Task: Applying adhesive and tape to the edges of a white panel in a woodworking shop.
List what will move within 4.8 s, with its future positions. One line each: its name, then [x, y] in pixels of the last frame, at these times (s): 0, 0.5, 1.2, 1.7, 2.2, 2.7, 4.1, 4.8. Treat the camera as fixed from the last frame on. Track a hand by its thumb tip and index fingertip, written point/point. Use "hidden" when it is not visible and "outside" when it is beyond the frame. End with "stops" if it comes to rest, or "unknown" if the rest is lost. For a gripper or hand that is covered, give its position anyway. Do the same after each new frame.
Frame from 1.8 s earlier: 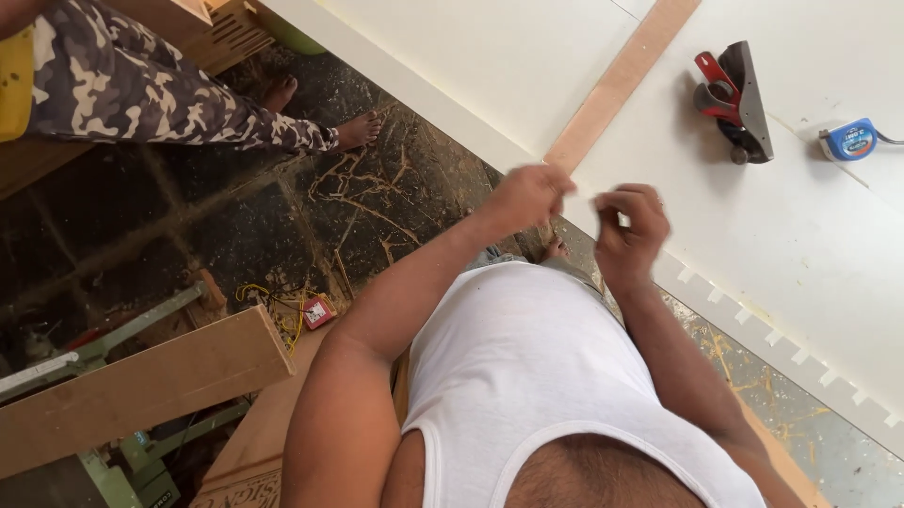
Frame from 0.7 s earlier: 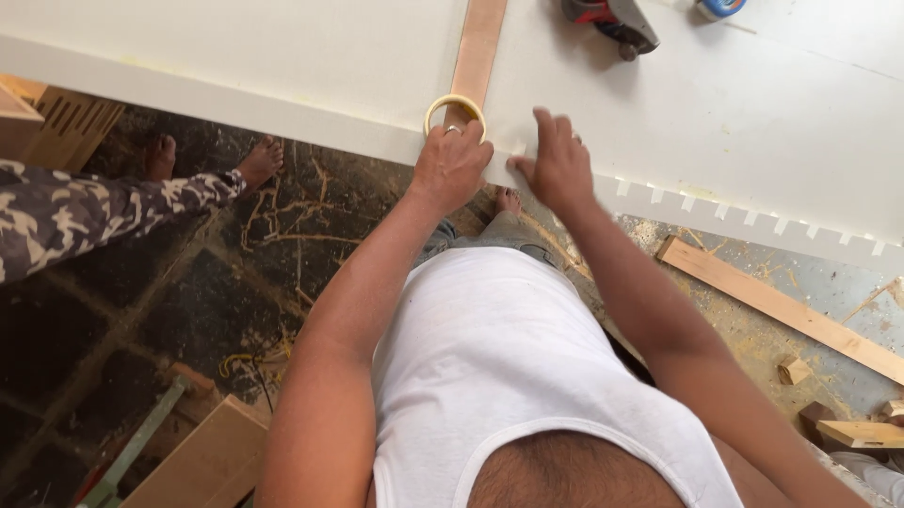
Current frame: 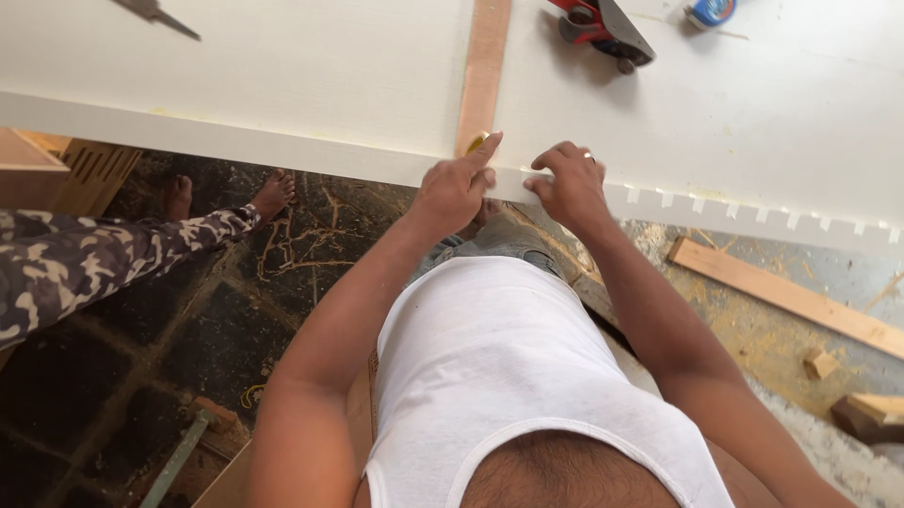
roll of masking tape: [477, 147] [449, 155] [390, 139] [393, 145] [394, 141] [397, 150] [366, 136] [364, 138]
left hand: [496, 177]/[495, 132] [492, 163]/[485, 150] [434, 193]/[421, 163] [433, 194]/[417, 168] [434, 194]/[418, 170] [419, 178]/[409, 122] [404, 188]/[391, 166] [398, 186]/[389, 169]
right hand: [525, 184]/[534, 171] [503, 155]/[511, 157] [489, 169]/[503, 161] [490, 199]/[493, 170] [482, 208]/[489, 170] [458, 176]/[460, 159] [440, 167]/[456, 135] [444, 191]/[436, 142]

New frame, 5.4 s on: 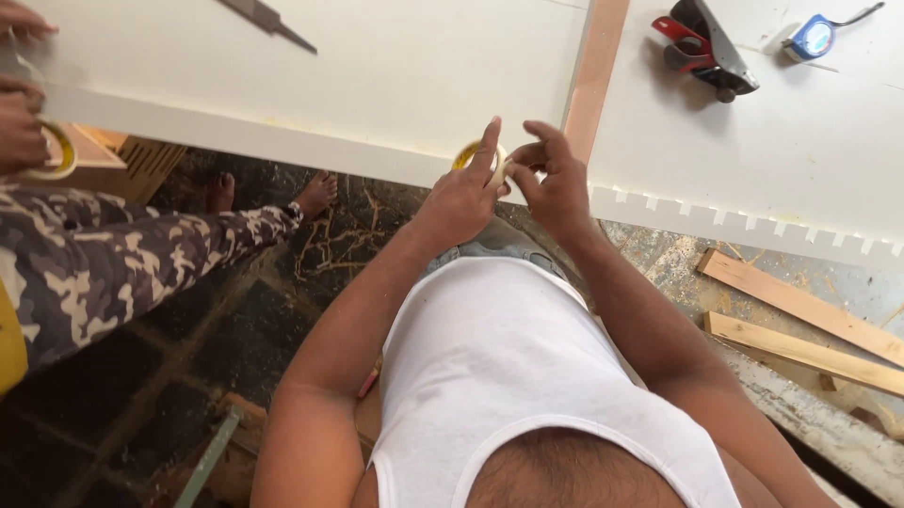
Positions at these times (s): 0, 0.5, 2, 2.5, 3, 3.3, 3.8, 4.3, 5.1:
roll of masking tape: [479, 164] [429, 143] [437, 131] [413, 153] [401, 143] [395, 139] [402, 136] [400, 140] [404, 162]
left hand: [502, 187]/[491, 118] [458, 150]/[462, 152] [466, 179]/[466, 148] [440, 172]/[432, 124] [385, 150]/[389, 150] [427, 181]/[431, 150] [435, 186]/[424, 165] [430, 178]/[427, 167] [412, 177]/[401, 115]
right hand: [510, 169]/[530, 125] [598, 133]/[627, 103] [510, 185]/[528, 137] [449, 160]/[462, 123] [519, 128]/[549, 97] [500, 156]/[504, 129] [472, 166]/[477, 123] [481, 194]/[480, 162] [444, 169]/[455, 124]

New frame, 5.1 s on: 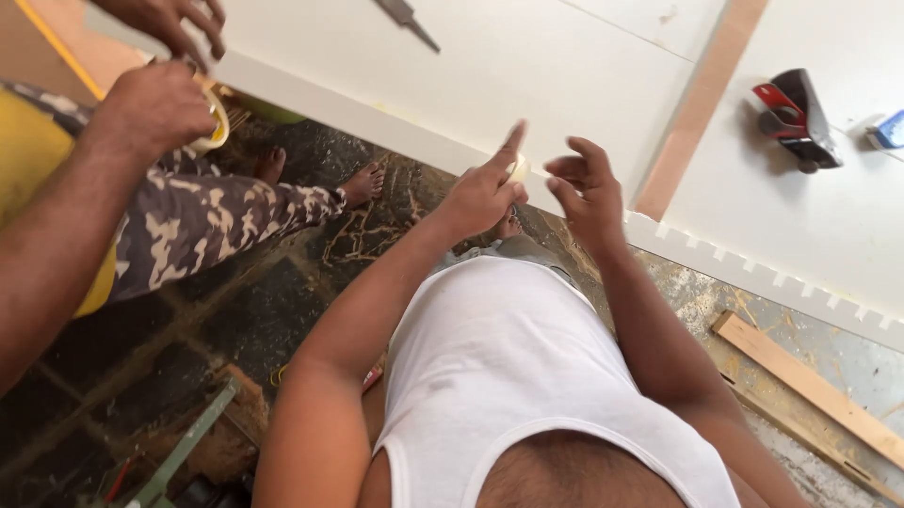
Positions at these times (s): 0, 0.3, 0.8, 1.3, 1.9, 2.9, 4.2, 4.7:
roll of masking tape: [513, 169] [494, 165] [448, 122] [461, 129] [461, 129] hidden [411, 109] [413, 124]
left hand: [518, 184]/[521, 125] [518, 183]/[515, 137] [480, 149]/[478, 152] [477, 184]/[475, 160] [477, 177]/[472, 158] [457, 143]/[466, 138] [433, 157]/[426, 143] [430, 145]/[425, 80]
right hand: [549, 183]/[569, 144] [530, 173]/[553, 140] [564, 153]/[579, 123] [529, 169]/[538, 129] [517, 194]/[543, 158] [499, 136]/[525, 116] [477, 178]/[497, 131] [439, 131]/[458, 94]

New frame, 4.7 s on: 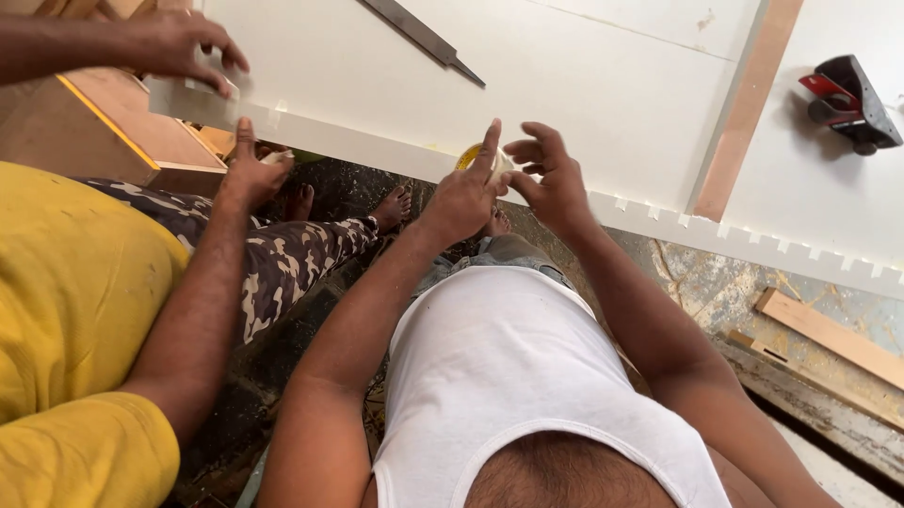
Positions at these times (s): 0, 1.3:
roll of masking tape: [482, 164] [427, 143]
left hand: [500, 182]/[491, 121] [455, 179]/[449, 168]
right hand: [509, 168]/[526, 131] [502, 187]/[509, 152]

